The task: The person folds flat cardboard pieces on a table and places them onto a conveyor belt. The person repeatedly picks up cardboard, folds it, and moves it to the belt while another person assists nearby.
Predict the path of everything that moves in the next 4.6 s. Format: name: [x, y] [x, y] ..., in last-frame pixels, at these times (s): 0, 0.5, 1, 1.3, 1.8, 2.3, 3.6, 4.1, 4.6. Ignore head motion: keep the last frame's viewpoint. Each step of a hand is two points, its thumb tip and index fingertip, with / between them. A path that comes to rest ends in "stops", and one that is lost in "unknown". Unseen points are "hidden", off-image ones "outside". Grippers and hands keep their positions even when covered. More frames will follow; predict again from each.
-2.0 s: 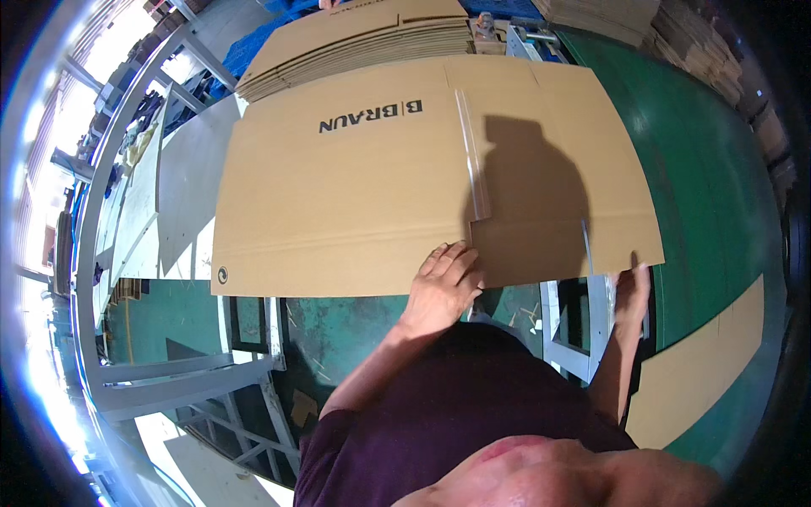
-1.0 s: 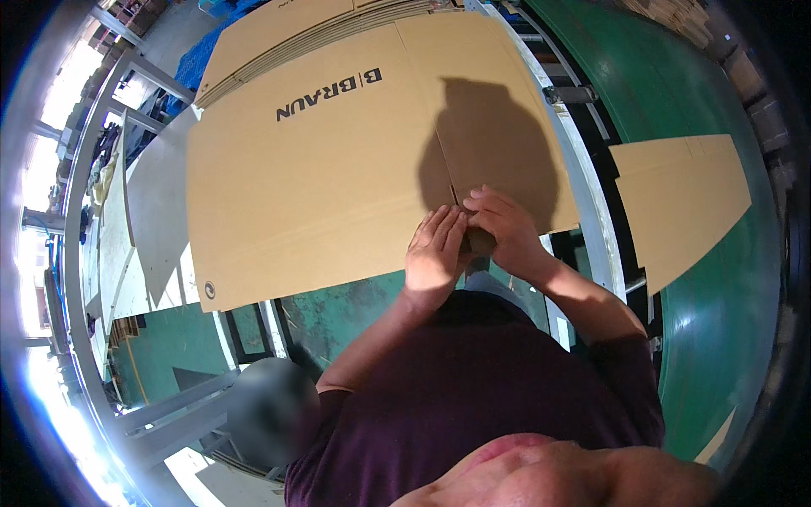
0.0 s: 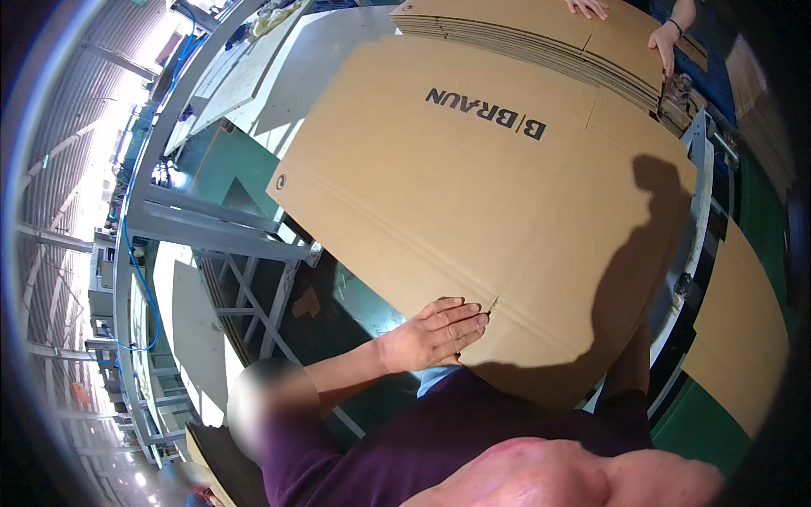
stack of folded B|BRAUN cartons: [488, 203] [461, 196] [391, 176] [329, 165] [270, 150] [233, 144] [230, 145] [269, 138] [269, 138]
left hand: [456, 358]/[481, 330] [438, 330]/[449, 294] [313, 271]/[317, 251] [265, 241]/[256, 224] [232, 192]/[226, 182] [219, 158]/[215, 151] [251, 173]/[243, 160] [280, 244]/[284, 241] [364, 250]/[376, 248]

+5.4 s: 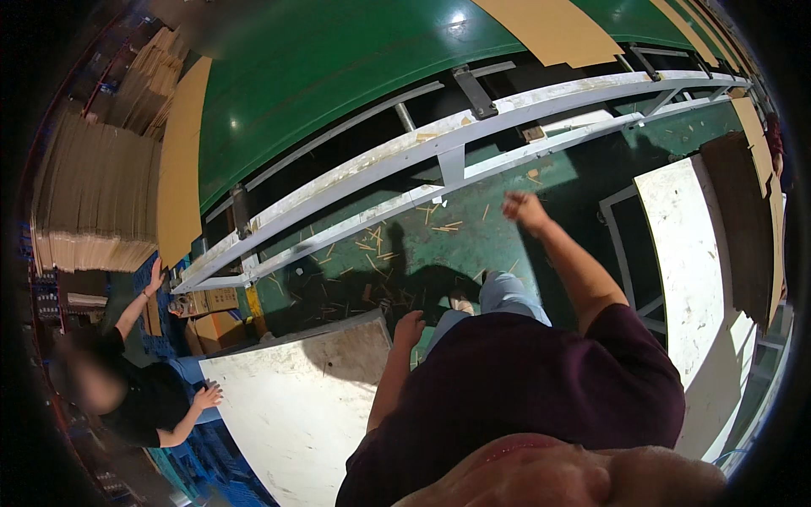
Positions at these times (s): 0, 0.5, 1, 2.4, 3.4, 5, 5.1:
B|BRAUN cardboard sheet: [547, 25] outside [462, 9] [263, 166] [314, 401] [329, 408] [329, 408]
left hand: [423, 323]/[420, 312] [427, 322]/[421, 317] [443, 295]/[438, 294] [417, 314]/[404, 312] [408, 441]/[402, 445] [402, 378]/[385, 386] [401, 399]/[388, 408]
right hand: [507, 201]/[504, 198] [544, 85]/[544, 88] [478, 86]/[482, 88] [329, 159]/[315, 152] [395, 332]/[397, 336] [324, 327]/[307, 315] [321, 328]/[304, 315]

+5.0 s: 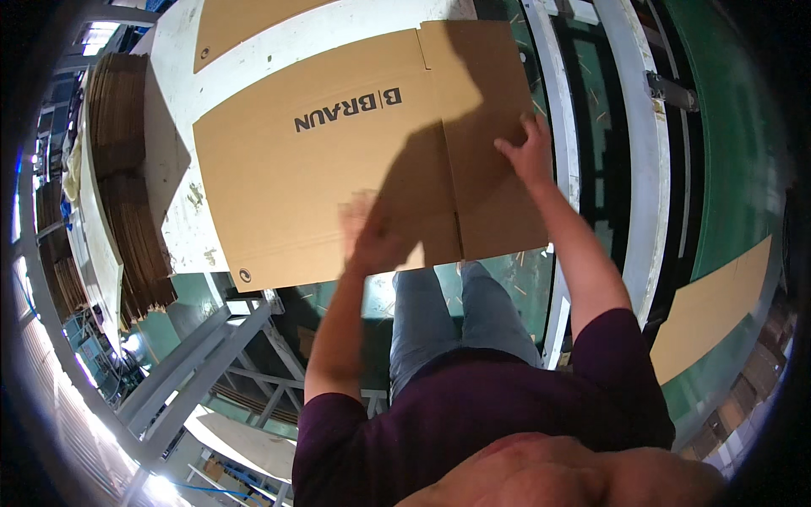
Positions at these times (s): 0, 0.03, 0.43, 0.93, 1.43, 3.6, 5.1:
B|BRAUN cardboard sheet: [374, 158] [373, 158] [384, 176] [387, 203] [389, 206] [362, 150] [328, 87]
B|BRAUN cardboard sheet: hidden hidden hidden hidden hidden [667, 415] [669, 438]
left hand: [395, 232]/[383, 202] [361, 224]/[344, 200] [202, 202]/[209, 204] [181, 188]/[190, 206] [182, 179]/[190, 202] [456, 259]/[453, 247] [412, 196]/[400, 172]
right hand: [499, 141]/[523, 117] [497, 134]/[521, 110] [505, 103]/[514, 88] [495, 135]/[530, 117] [496, 131]/[533, 110] [497, 109]/[523, 98] [629, 403]/[626, 405]

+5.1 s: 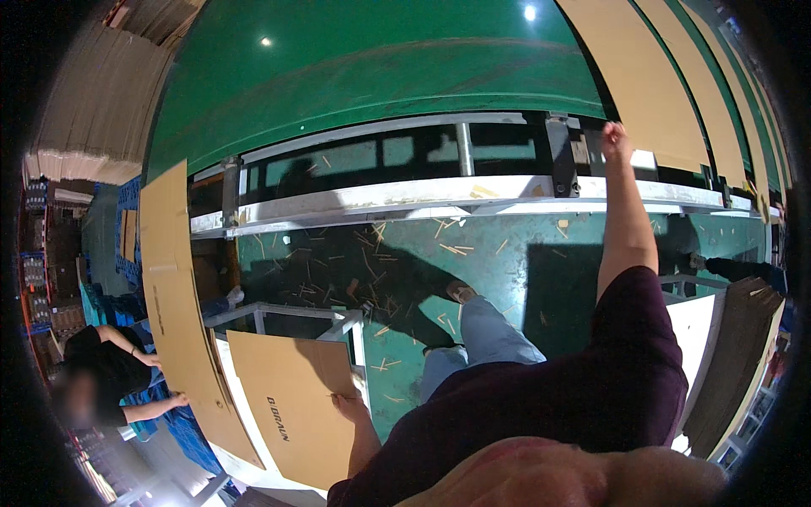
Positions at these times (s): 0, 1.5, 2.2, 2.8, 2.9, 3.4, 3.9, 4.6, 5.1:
B|BRAUN cardboard sheet: [294, 403] [311, 403] [313, 404] [322, 450] [324, 473] [326, 495] hidden hidden hidden
B|BRAUN cardboard sheet: [640, 76] [271, 209] [286, 216] [258, 482] outside outside [265, 473] [236, 487] [246, 482]
left hand: [353, 389]/[337, 392] [363, 383]/[340, 384] [367, 381]/[339, 383] [378, 373]/[361, 374] [382, 367]/[367, 368] [436, 390]/[433, 385] [379, 420]/[360, 419] [373, 383]/[355, 383] [372, 384]/[352, 384]
right hand: [613, 123]/[616, 128] [446, 154]/[428, 136] [394, 117]/[403, 114] [349, 352]/[347, 333] [355, 399]/[352, 393] [378, 444]/[379, 443] [398, 407]/[405, 407] [343, 377]/[324, 379] [366, 380]/[347, 382]

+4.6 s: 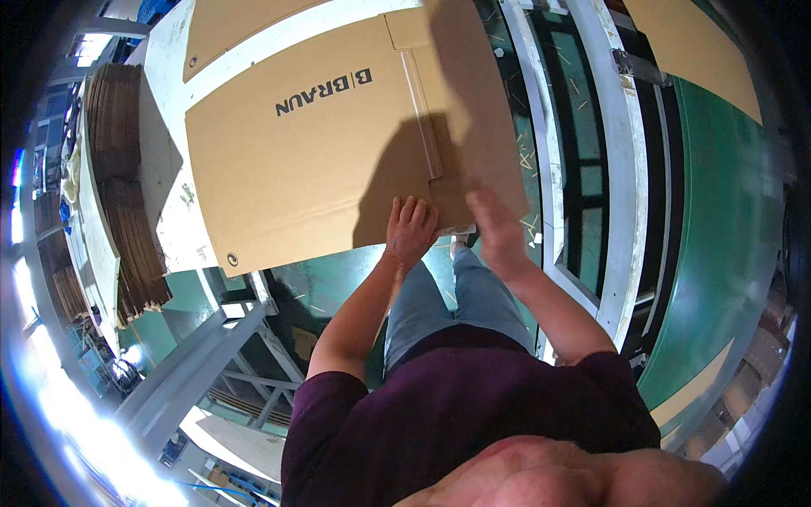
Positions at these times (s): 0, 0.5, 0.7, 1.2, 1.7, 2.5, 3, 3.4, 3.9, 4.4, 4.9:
B|BRAUN cardboard sheet: [355, 146] [353, 143] [346, 137] [344, 134] [339, 136] [336, 145] [328, 111] [323, 121] [328, 128] [326, 129] [324, 142]
B|BRAUN cardboard sheet: [694, 387] [694, 387] [694, 387] [694, 387] [694, 387] [694, 387] [686, 407] [722, 399] [722, 304] [757, 297] [679, 137]
left hand: [436, 231]/[434, 209] [438, 232]/[433, 206] [437, 236]/[435, 204] [444, 232]/[446, 212] [445, 233]/[449, 208] [408, 235]/[406, 203] [392, 209]/[388, 181] [386, 206]/[386, 182] [393, 208]/[391, 187] [391, 211]/[388, 190] [403, 219]/[398, 195]
right hand: [483, 221]/[477, 196] [451, 230]/[440, 202] [477, 126]/[490, 107] [499, 54]/[496, 65] [483, 75]/[504, 86] [493, 222]/[519, 205] [628, 357]/[627, 350] [653, 292]/[651, 294] [638, 299]/[654, 288] [727, 344]/[730, 337] [653, 190]/[646, 182]

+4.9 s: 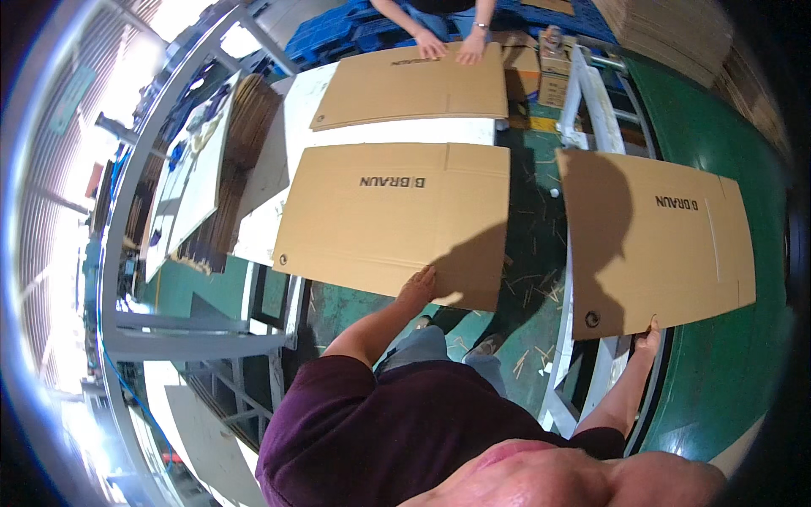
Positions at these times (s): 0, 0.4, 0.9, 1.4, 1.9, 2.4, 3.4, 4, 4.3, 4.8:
B|BRAUN cardboard sheet: [395, 222] [339, 220] [286, 220] hidden hidden hidden hidden hidden hidden hidden
B|BRAUN cardboard sheet: [656, 241] [500, 223] [367, 227] [387, 220] [425, 221] [394, 211] [457, 220] [436, 225] [440, 217] [418, 213]
B|BRAUN cardboard sheet: hidden hidden hidden [631, 465] [631, 465] [631, 465] [631, 465] [749, 299] [677, 274] [625, 244]
left hand: [430, 294]/[433, 275] [441, 302]/[442, 283] [438, 336]/[444, 321] [409, 312]/[415, 301] [435, 313]/[440, 302] [442, 311]/[444, 294] [422, 308]/[434, 288] [419, 309]/[428, 289] [428, 306]/[437, 285] [433, 312]/[440, 290]
right hand: [657, 314]/[652, 308] [499, 291]/[497, 281] [405, 296]/[407, 292] [425, 312]/[421, 319] [576, 277]/[587, 264] [455, 274]/[463, 259] [655, 400]/[672, 388] unknown

